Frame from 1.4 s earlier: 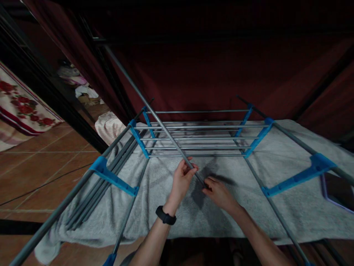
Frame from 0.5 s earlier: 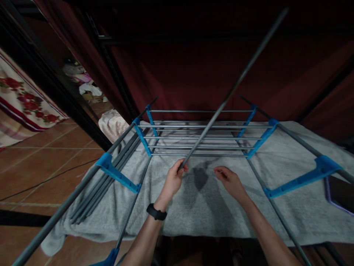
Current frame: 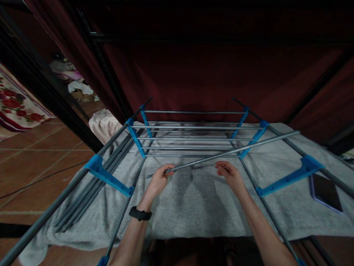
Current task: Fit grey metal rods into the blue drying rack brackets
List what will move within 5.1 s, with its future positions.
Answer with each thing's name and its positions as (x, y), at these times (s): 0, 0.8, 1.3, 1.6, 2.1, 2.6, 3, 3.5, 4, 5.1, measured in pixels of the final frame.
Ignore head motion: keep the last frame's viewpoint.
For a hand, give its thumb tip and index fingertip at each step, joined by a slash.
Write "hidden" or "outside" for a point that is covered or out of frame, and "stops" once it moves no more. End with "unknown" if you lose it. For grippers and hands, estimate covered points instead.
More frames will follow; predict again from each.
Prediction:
grey metal rod: (230, 152) (190, 170) (194, 171) (202, 175) (206, 176) (207, 176) (207, 177) (202, 181) (191, 188) (213, 197)
left hand: (170, 174)/(175, 170) (159, 174)/(166, 171) (160, 175)/(169, 172) (167, 178)/(174, 179) (175, 181)/(179, 180) (177, 180)/(180, 180) (175, 182)/(180, 180) (167, 186)/(175, 185) (158, 191)/(169, 185) (152, 194)/(154, 189)
right hand: (218, 167)/(217, 164) (230, 169)/(230, 168) (241, 170)/(242, 170) (244, 173)/(246, 172) (247, 175)/(246, 173) (247, 174)/(246, 173) (246, 176)/(245, 173) (246, 179)/(246, 177) (248, 189)/(251, 190) (272, 204)/(274, 201)

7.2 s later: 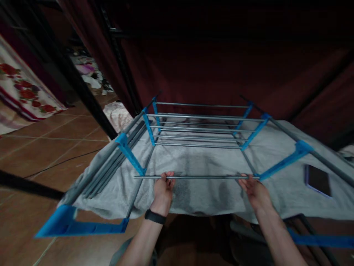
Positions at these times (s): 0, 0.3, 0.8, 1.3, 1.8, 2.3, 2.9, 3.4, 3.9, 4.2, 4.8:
grey metal rod: (196, 177) (191, 174) (192, 172) (196, 172) (197, 170) (201, 167) (203, 167) (202, 167) (202, 167) (201, 167) (197, 166)
left hand: (167, 175)/(165, 174) (164, 173)/(164, 172) (167, 170)/(167, 170) (172, 172)/(173, 169) (176, 171)/(177, 169) (174, 165)/(174, 163) (163, 162)/(164, 164) (162, 161)/(162, 164) (159, 161)/(160, 163) (159, 160)/(159, 163) (157, 163)/(158, 161)
right hand: (248, 178)/(250, 177) (244, 175)/(248, 174) (245, 171)/(247, 172) (243, 171)/(246, 171) (240, 169)/(243, 170) (240, 170)/(242, 170) (238, 172)/(238, 169) (237, 172)/(238, 170) (235, 171)/(235, 169) stops

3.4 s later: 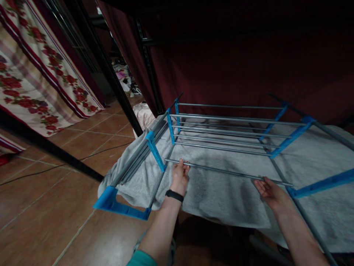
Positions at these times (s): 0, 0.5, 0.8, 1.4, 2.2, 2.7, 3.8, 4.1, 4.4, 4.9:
grey metal rod: (222, 171) (222, 170) (221, 170) (217, 169) (215, 168) (218, 169) (221, 168) (224, 169) (228, 170) (227, 170)

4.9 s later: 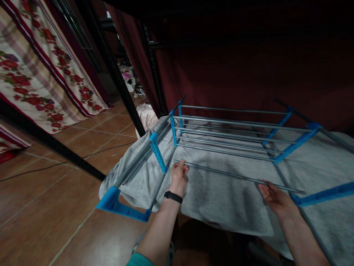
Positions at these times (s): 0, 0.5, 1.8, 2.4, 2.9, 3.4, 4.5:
grey metal rod: (230, 174) (229, 174) (229, 172) (225, 168) (210, 157) (192, 144) (247, 159)
left hand: (183, 160)/(181, 164) (184, 160)/(182, 162) (185, 159)/(177, 153) (189, 155)/(189, 154) (200, 152)/(198, 147) (206, 154)/(206, 147) (215, 170)/(225, 162)
right hand: (267, 186)/(268, 183) (267, 185)/(267, 183) (267, 184)/(268, 182) (267, 184)/(268, 182) (261, 183)/(262, 179) (246, 183)/(245, 180) (249, 182)/(247, 177)

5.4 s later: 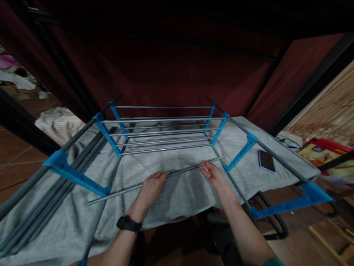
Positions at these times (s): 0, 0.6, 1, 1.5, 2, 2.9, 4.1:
grey metal rod: (163, 177) (171, 176) (176, 175) (176, 173) (177, 173) (176, 174) (178, 169)
left hand: (162, 180)/(169, 174) (155, 181)/(161, 180) (153, 183)/(159, 181) (150, 183)/(156, 180) (150, 183)/(155, 180) (153, 183)/(157, 179) (126, 179)/(125, 175)
right hand: (205, 163)/(206, 162) (210, 164)/(212, 164) (211, 168)/(211, 165) stops

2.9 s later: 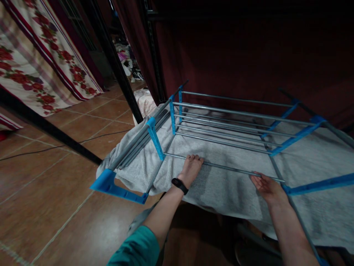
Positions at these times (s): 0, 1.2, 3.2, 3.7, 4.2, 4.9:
grey metal rod: (219, 166) (224, 163) (213, 156) (212, 156) (213, 157) (224, 159)
left hand: (198, 164)/(201, 163) (179, 152)/(178, 149) unknown
right hand: (260, 177)/(261, 175) (264, 177)/(266, 174) (270, 172)/(272, 172) (270, 172)/(272, 172) (269, 173)/(272, 172) (266, 175)/(268, 172)

